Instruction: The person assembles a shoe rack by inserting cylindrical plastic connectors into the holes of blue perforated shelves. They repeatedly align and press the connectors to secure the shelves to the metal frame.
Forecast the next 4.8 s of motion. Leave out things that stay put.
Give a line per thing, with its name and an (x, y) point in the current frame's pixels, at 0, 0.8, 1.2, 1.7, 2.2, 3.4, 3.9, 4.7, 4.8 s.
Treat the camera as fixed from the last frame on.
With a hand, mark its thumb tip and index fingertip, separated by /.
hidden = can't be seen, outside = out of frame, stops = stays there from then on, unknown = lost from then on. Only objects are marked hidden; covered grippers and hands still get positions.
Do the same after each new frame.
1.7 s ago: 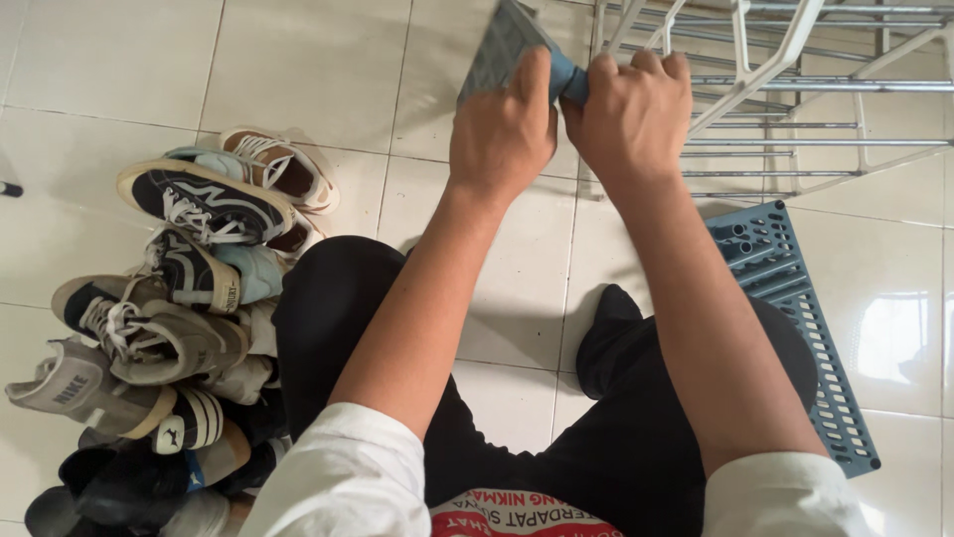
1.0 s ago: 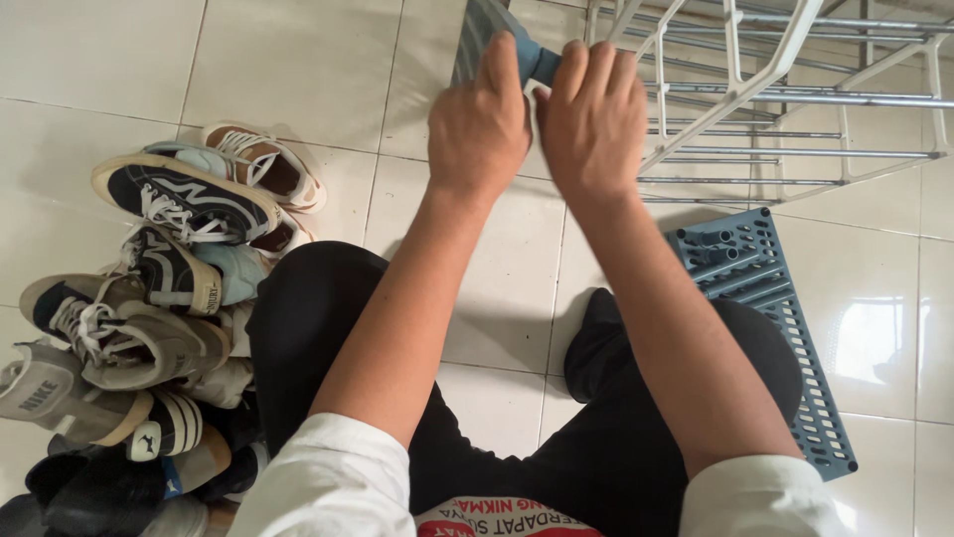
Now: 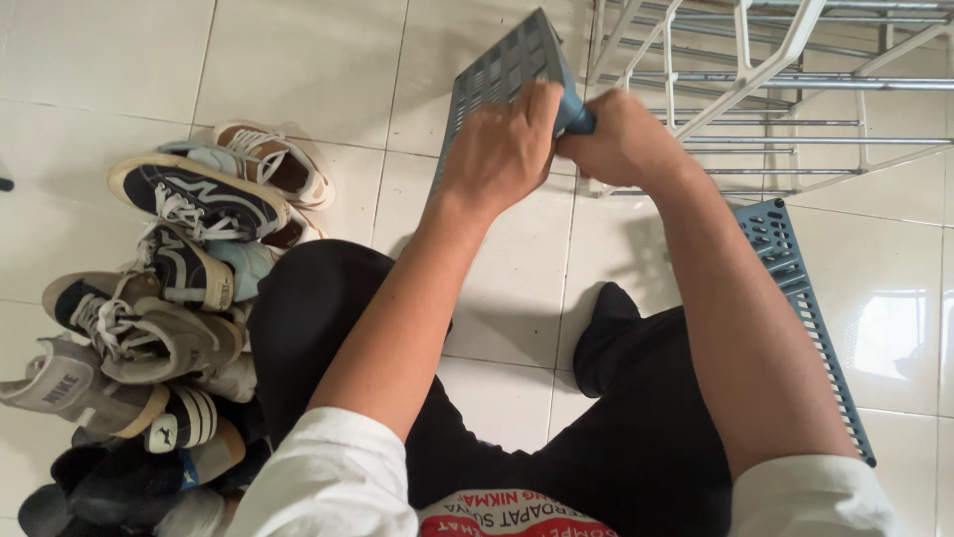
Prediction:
blue perforated shelf: (492, 92) (488, 82) (474, 81) (494, 79) (492, 82) (496, 90) (479, 50) (485, 65) (486, 60)
short blue cylindrical connector: (584, 122) (572, 117) (577, 112) (583, 109) (591, 101) (590, 113) (553, 85) (553, 97) (542, 84)
left hand: (543, 118)/(544, 102) (536, 119)/(536, 99) (529, 95)/(526, 76) (543, 109)/(545, 85) (541, 127)/(558, 76) (544, 124)/(557, 90) (534, 74)/(522, 58) (532, 92)/(514, 81) (524, 85)/(510, 76)
right hand: (561, 150)/(577, 156) (568, 135)/(582, 130) (558, 136)/(580, 92) (577, 124)/(594, 118) (587, 114)/(607, 91) (571, 143)/(588, 153) (550, 106)/(568, 62) (564, 107)/(575, 71) (567, 102)/(570, 71)

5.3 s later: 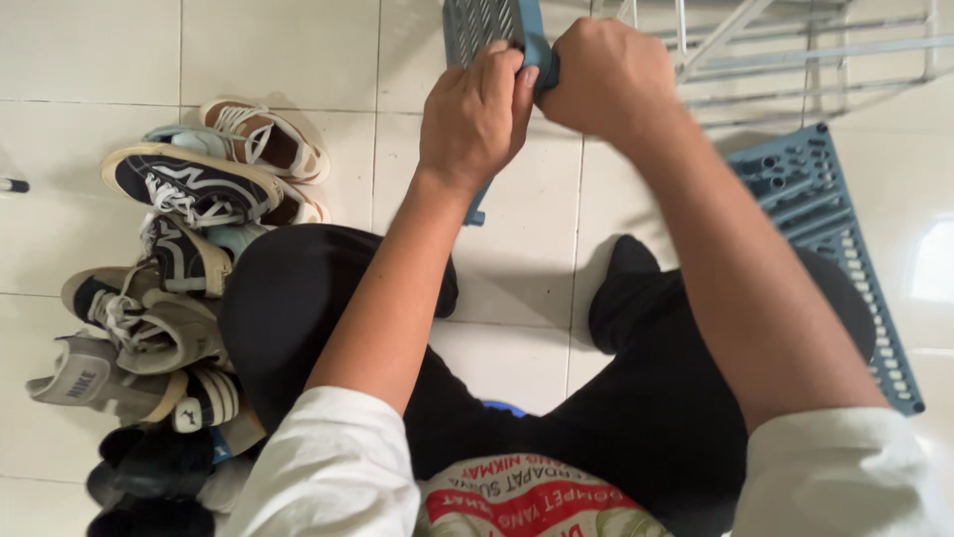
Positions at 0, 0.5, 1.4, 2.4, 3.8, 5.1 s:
blue perforated shelf: (481, 37) (473, 29) (452, 12) (438, 45) (480, 68) (468, 45)
short blue cylindrical connector: (552, 69) (532, 60) (535, 37) (544, 42) (603, 88) (571, 94)
left hand: (532, 68)/(516, 62) (520, 45)/(505, 43) (502, 24)/(486, 20) (515, 21)/(504, 13) (588, 99)/(561, 69) (545, 128)/(536, 76)
right hand: (553, 86)/(574, 79) (542, 69)/(563, 43) (544, 52)/(542, 14) (518, 56)/(562, 28) (576, 120)/(599, 116) (556, 127)/(576, 82)

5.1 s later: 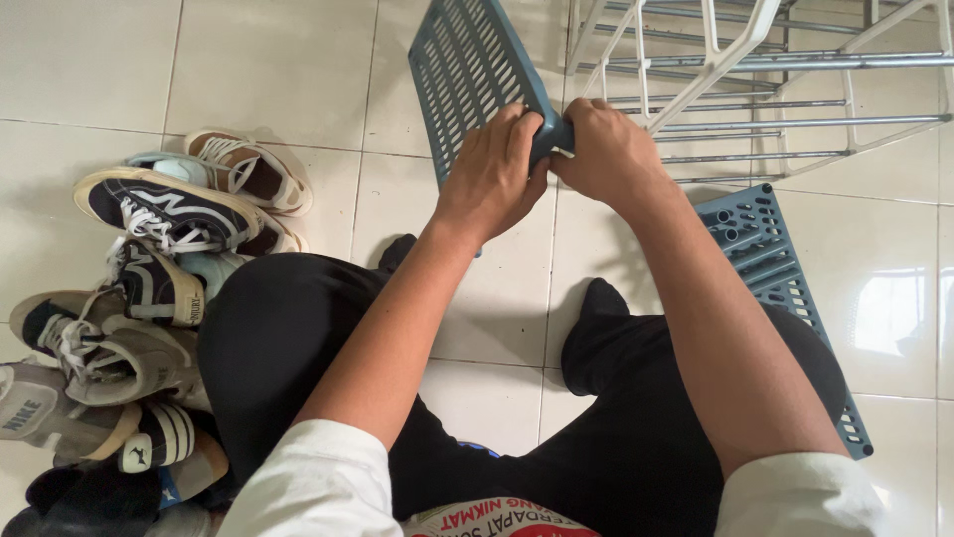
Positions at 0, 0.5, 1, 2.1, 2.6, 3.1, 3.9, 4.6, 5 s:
blue perforated shelf: (471, 87) (477, 98) (488, 126) (483, 120) (517, 123) (517, 123) (517, 123) (505, 117) (513, 94)
short blue cylindrical connector: (565, 134) hidden hidden (557, 250) (557, 250) (557, 250) (557, 250) hidden hidden
short blue cylindrical connector: (730, 236) (730, 236) (730, 236) (730, 236) (730, 236) (727, 257) (658, 266) (557, 262) (567, 240)
left hand: (541, 166)/(534, 119) (537, 228)/(532, 177) (500, 248)/(518, 215) (503, 250)/(507, 216) (648, 269)/(650, 234) (711, 269)/(709, 239) (615, 274)/(607, 237) (488, 268)/(471, 231) (501, 244)/(496, 213)
right hand: (552, 165)/(571, 125) (569, 180)/(560, 134) (565, 255)/(561, 213) (632, 261)/(664, 243) (700, 255)/(737, 243) (718, 264)/(737, 246) (655, 262)/(681, 253) (547, 256)/(585, 240) (559, 237)/(573, 230)

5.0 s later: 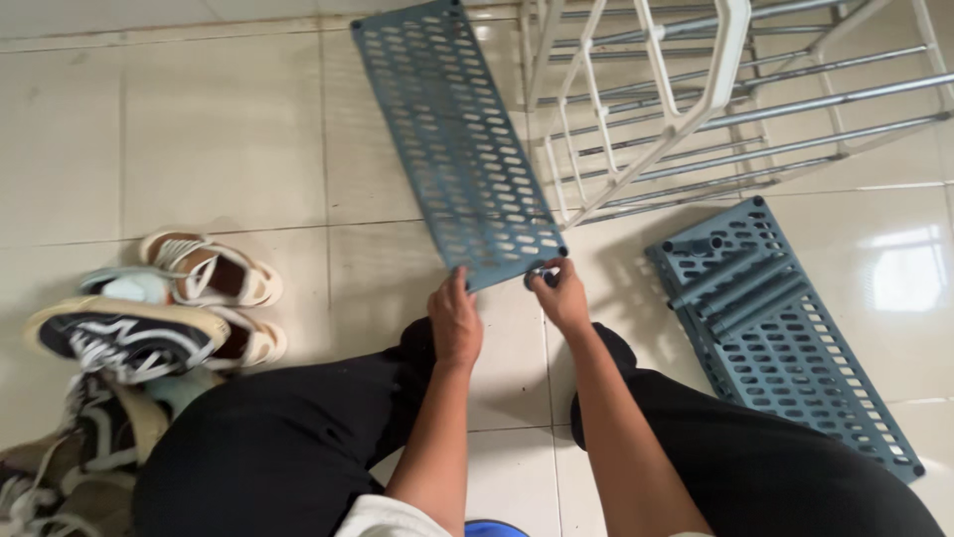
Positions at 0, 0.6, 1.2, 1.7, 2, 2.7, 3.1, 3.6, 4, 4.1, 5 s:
blue perforated shelf: (455, 142) (471, 118) (439, 124) (440, 112) (428, 78) (415, 36) (406, 33) (429, 80) (438, 80) (439, 72) (441, 88)
short blue cylindrical connector: hidden (610, 115) (610, 41) outside outside outside outside outside outside outside outside
short blue cylindrical connector: (543, 277) (511, 234) (488, 187) (541, 171) (524, 161) (508, 130) (483, 117) (483, 147) (484, 150) (498, 152) (512, 153)
left hand: (472, 298)/(460, 269) (467, 214)/(443, 188) (437, 236)/(418, 191) (492, 205)/(446, 172) (473, 191)/(431, 161) (446, 171)/(408, 133) (414, 157)/(399, 135) (417, 167)/(399, 140) (424, 162)/(404, 135) (431, 165)/(412, 136) (458, 196)/(436, 173)
right hand: (532, 279)/(547, 266) (496, 250)/(513, 232) (443, 264)/(465, 210) (541, 234)/(531, 182) (506, 218)/(505, 146) (484, 193)/(491, 133) (461, 174)/(464, 122) (453, 178)/(472, 154) (461, 166)/(475, 190) (476, 149)/(485, 193) (487, 215)/(513, 197)

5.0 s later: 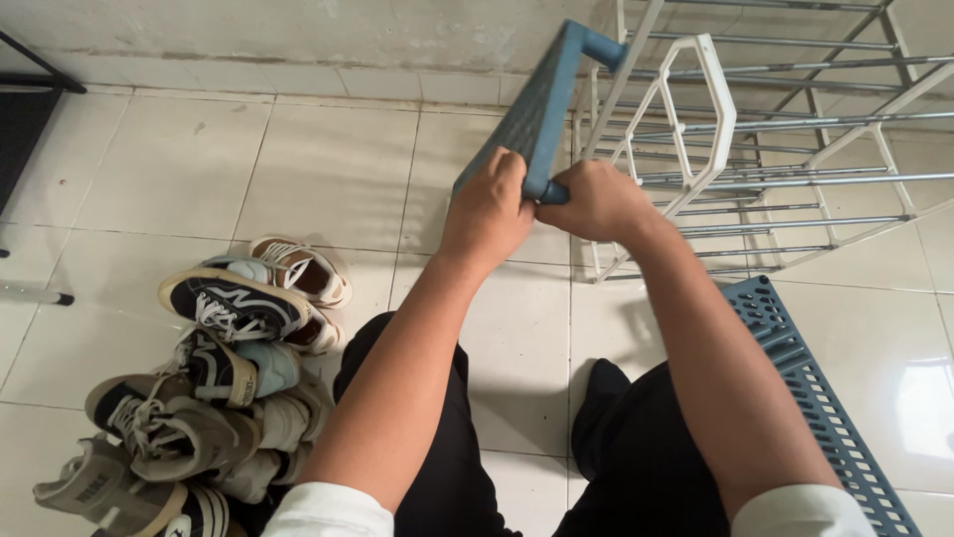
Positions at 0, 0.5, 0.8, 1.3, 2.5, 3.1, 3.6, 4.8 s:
blue perforated shelf: (519, 134) (494, 116) (496, 136) (488, 131) (496, 149) (513, 152) (475, 121) (486, 130)
short blue cylindrical connector: (604, 49) (547, 19) (579, 39) (556, 30) (582, 46) (604, 55) (519, 15) (543, 39)
short blue cylindrical connector: (556, 192) (537, 170) (552, 180) (547, 179) (566, 193) (545, 182) (525, 172) (541, 195)
left hand: (526, 196)/(515, 176) (522, 176)/(506, 171) (529, 185)/(512, 179) (536, 190)/(513, 182) (548, 206)/(524, 197) (540, 208)/(516, 199) (513, 183)/(490, 183) (533, 208)/(510, 142)
right hand: (542, 215)/(561, 207) (525, 182)/(547, 155) (539, 194)/(548, 177) (538, 185)/(559, 168) (547, 217)/(562, 201) (533, 226)/(560, 216) (530, 183)/(536, 151) (537, 203)/(551, 191)

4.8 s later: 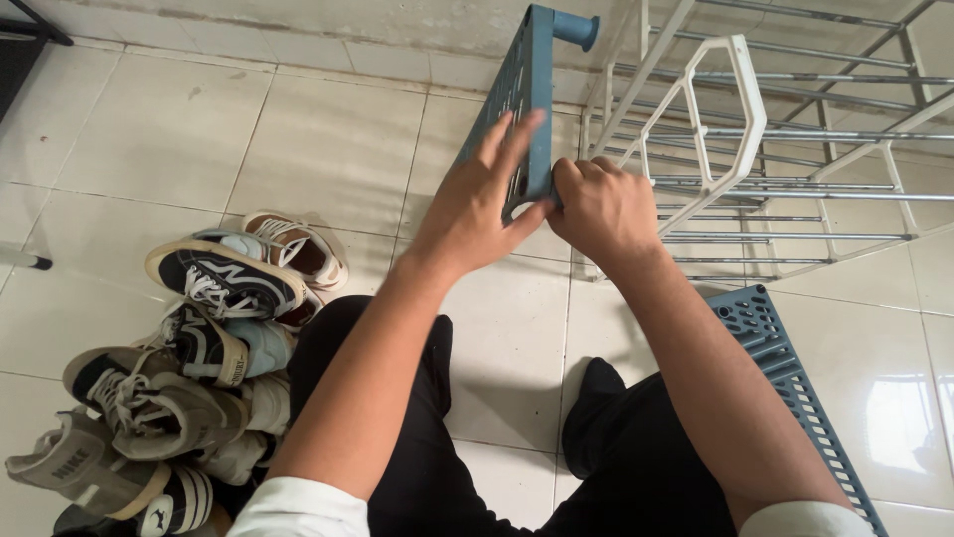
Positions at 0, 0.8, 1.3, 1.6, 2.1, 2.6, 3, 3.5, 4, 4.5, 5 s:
blue perforated shelf: (507, 119) (500, 124) (495, 135) (506, 144) (496, 136) (512, 156) (503, 143) (505, 154) stops
short blue cylindrical connector: (575, 28) (577, 23) (593, 30) (623, 47) (606, 37) (639, 59) (618, 38) (628, 45) (638, 47) hidden hidden
short blue cylindrical connector: (556, 191) (557, 184) (556, 176) (563, 183) (549, 171) (590, 190) (589, 189) (589, 186) (596, 198) (568, 180) (584, 186)
left hand: (549, 204)/(532, 133) (510, 190)/(535, 127) (501, 177)/(522, 112) (519, 180)/(534, 120) (515, 176)/(517, 115) (544, 184)/(554, 133) (530, 178)/(540, 118) (538, 179)/(550, 125) (546, 193)/(560, 137) (522, 176)/(533, 114) (531, 175)/(544, 119)
right hand: (551, 198)/(567, 187) (550, 194)/(569, 171) (549, 193)/(566, 173) (555, 190)/(574, 191) (551, 187)/(568, 170) (565, 220)/(593, 212) (571, 182)/(586, 167) (565, 202)/(579, 192) (578, 217)/(599, 214) (555, 181)/(579, 171) (567, 196)/(584, 181)

